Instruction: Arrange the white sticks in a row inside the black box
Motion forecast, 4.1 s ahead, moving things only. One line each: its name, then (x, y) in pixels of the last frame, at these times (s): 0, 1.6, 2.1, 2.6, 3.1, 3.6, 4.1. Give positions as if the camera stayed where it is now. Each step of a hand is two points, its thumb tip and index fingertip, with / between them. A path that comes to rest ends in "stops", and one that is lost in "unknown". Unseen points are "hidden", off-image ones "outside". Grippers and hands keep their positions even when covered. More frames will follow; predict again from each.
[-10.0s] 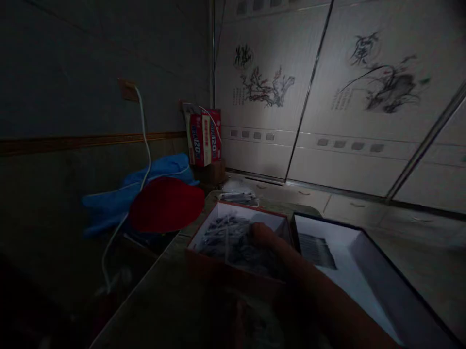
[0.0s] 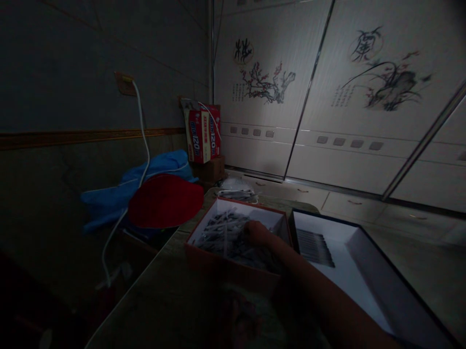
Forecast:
bunch of white sticks: hidden (245, 311) (246, 312) (242, 305) (249, 308) (254, 311) (258, 316)
white stick: hidden hidden hidden (283, 279) (270, 314) hidden hidden
right hand: (243, 238)/(244, 232) (240, 239)/(241, 235) (243, 234)/(244, 230) (277, 285)/(276, 284) (268, 316)/(267, 314) (267, 319)/(266, 315) (276, 316)/(267, 332)

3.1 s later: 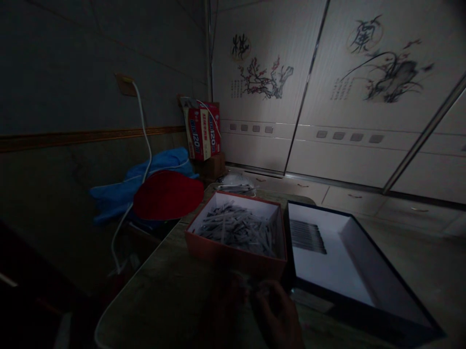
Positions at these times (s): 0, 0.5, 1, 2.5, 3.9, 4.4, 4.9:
left hand: (231, 281)/(236, 278) (233, 279)/(239, 274) (237, 282)/(245, 284) (235, 281)/(242, 278) (227, 245)/(236, 243) unknown
right hand: (258, 292)/(258, 292) (257, 295)/(258, 293) (265, 292)/(258, 306) (260, 297)/(254, 299) (253, 240)/(253, 242) (253, 234)/(255, 231) (245, 233)/(245, 228)

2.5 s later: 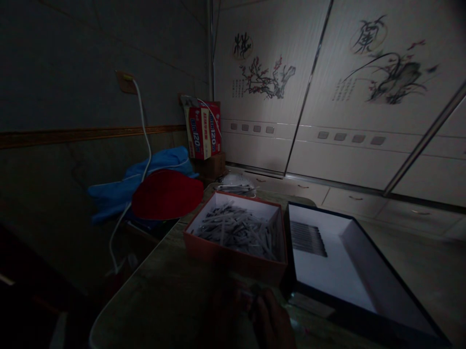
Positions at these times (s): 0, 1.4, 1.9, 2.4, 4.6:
left hand: (234, 284)/(242, 281) (226, 247)/(235, 245) unknown
right hand: (260, 301)/(253, 303) (253, 242)/(253, 244) (253, 235)/(255, 232) (245, 234)/(244, 230) (287, 305)/(275, 290)

